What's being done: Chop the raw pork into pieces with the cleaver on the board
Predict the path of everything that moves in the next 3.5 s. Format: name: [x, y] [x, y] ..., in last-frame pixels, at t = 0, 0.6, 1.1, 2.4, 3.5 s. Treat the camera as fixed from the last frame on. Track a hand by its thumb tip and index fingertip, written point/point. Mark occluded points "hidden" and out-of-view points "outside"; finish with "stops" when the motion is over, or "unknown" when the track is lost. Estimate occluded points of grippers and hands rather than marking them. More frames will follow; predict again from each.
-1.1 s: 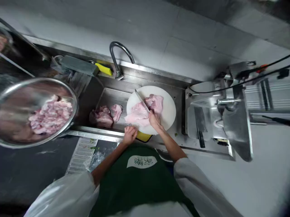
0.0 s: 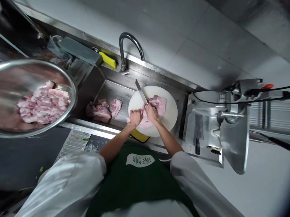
steel cleaver: [141, 93] [163, 86] [155, 120] [160, 134] [159, 127]
pale fatty pork slab: [141, 119] [139, 118] [140, 119] [141, 120] [138, 125]
left hand: [141, 113]/[140, 113] [120, 114]/[120, 115] [147, 121]/[146, 118] [141, 123]/[140, 119] [130, 121]/[128, 122]
right hand: [147, 106]/[147, 105] [165, 116]/[163, 114] [163, 133]/[162, 134] [167, 148]/[166, 148] [166, 140]/[167, 145]

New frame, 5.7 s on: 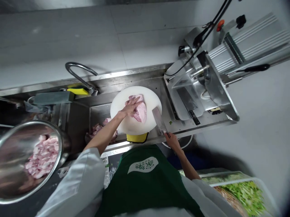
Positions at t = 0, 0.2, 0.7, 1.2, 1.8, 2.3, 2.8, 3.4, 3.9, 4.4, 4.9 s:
steel cleaver: [159, 121] [159, 120] [161, 121] [161, 121] [161, 120] [161, 120] [160, 119] [127, 125] [134, 120] [134, 121] [117, 116]
large raw pork chunk: [138, 108] [139, 109] [138, 113] [135, 90] [143, 112] [143, 106] [136, 110] [130, 114] [129, 116] [130, 110] [130, 110]
left hand: [136, 112]/[141, 103] [138, 109]/[144, 103] [136, 104]/[133, 103] [132, 103]/[131, 101] [140, 113]/[139, 108] [139, 104]/[135, 100] unknown
right hand: [165, 133]/[165, 138] [165, 134]/[164, 139] [165, 135]/[164, 139] [166, 134]/[165, 139] [165, 133]/[165, 138] [165, 132]/[165, 137] [165, 131]/[165, 135] [135, 132]/[137, 134] [143, 125]/[146, 129] [144, 131]/[146, 132] [128, 124]/[130, 125]

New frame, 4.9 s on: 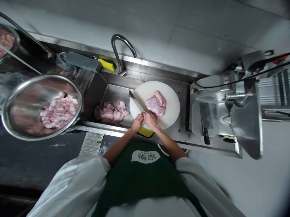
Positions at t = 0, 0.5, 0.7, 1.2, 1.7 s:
steel cleaver: [137, 103] [158, 99] [159, 110] [148, 117] [141, 98]
left hand: [146, 119]/[147, 120] [144, 118]/[147, 114] [144, 118]/[144, 114] [144, 117]/[145, 117] [143, 121]/[144, 120]
right hand: [145, 115]/[146, 116] [161, 114]/[161, 117] [164, 126]/[163, 128] [155, 130]/[154, 132] [146, 108]/[147, 111]

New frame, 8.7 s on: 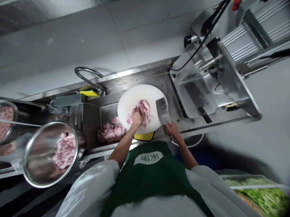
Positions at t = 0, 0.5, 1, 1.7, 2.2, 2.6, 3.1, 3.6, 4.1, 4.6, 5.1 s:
steel cleaver: [163, 112] [163, 111] [162, 110] [163, 111] [140, 118] [144, 118] [142, 116] [137, 114] [126, 108] [134, 105] [158, 124]
large raw pork chunk: [142, 113] [140, 114] [140, 116] [146, 114] [137, 123] [136, 121] [134, 118] [132, 118] [126, 118] [125, 125] [127, 119]
small raw pork piece: hidden hidden hidden hidden hidden [139, 119] [139, 120] [141, 122] [141, 125] stops
left hand: [145, 113]/[141, 109] [135, 122]/[132, 114] [142, 119]/[140, 119] [140, 127]/[145, 124] [141, 134]/[142, 133] [143, 120]/[143, 118] [143, 120]/[143, 119] [142, 121]/[142, 120] [142, 124]/[143, 123] [141, 126]/[140, 124] [138, 127]/[139, 126]
right hand: [166, 123]/[167, 126] [166, 122]/[166, 126] [164, 121]/[164, 124] [167, 122]/[166, 126] [153, 129]/[154, 129] [155, 130]/[156, 130] [153, 126]/[154, 125] [148, 122]/[150, 120] [137, 115]/[138, 112] [143, 113]/[144, 111] [170, 132]/[171, 132]

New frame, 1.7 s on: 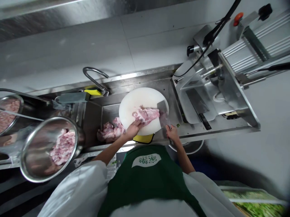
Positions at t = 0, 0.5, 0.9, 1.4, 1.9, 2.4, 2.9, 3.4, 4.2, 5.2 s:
steel cleaver: [163, 114] [140, 119] [144, 119] [142, 117] [137, 115] [127, 108] [135, 106] [158, 126] [156, 124] [137, 107]
large raw pork chunk: [146, 115] [137, 123] [137, 121] [134, 118] [132, 118] [126, 118] [125, 124] [128, 118] stops
small raw pork piece: hidden hidden [139, 121] [139, 121] [141, 124] [140, 127] [140, 127] [140, 127] [138, 127] [110, 121]
left hand: [139, 128]/[145, 126] [140, 136]/[141, 135] [142, 121]/[143, 120] [142, 122]/[143, 121] [141, 123]/[142, 122] [142, 126]/[142, 125] [140, 128]/[139, 125] [137, 128]/[138, 128] [136, 134]/[133, 133] [106, 118]/[104, 122]
right hand: [166, 125]/[166, 129] [152, 131]/[153, 131] [154, 133]/[155, 132] [152, 128]/[154, 127] [148, 124]/[149, 122] [137, 116]/[138, 114] [144, 114]/[144, 113] [169, 136]/[170, 135] [167, 133]/[168, 134] [148, 118]/[151, 121]

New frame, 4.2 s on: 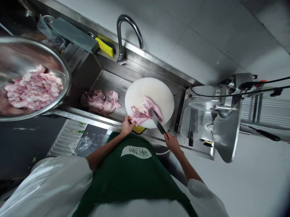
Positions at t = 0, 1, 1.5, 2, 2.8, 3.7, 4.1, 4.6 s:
steel cleaver: [157, 122] [152, 98] [179, 132] [172, 119] [165, 122] [166, 121] stops
large raw pork chunk: [154, 108] [154, 108] [156, 112] [131, 110] hidden [126, 113] stops
small raw pork piece: [139, 116] [125, 98] [163, 95] [163, 95] [164, 97] [159, 94] [149, 107] [148, 111]
left hand: [135, 122]/[132, 119] [125, 93]/[120, 95] [153, 111]/[156, 106] [124, 111]/[123, 110] [160, 96]/[160, 90] [149, 101]/[150, 100] [144, 112]/[146, 106] [148, 106]/[146, 104]
right hand: [164, 134]/[163, 136] [158, 114]/[157, 118] [172, 141]/[169, 145] [167, 130]/[165, 134] [163, 135]/[160, 137] [164, 133]/[161, 135] stops

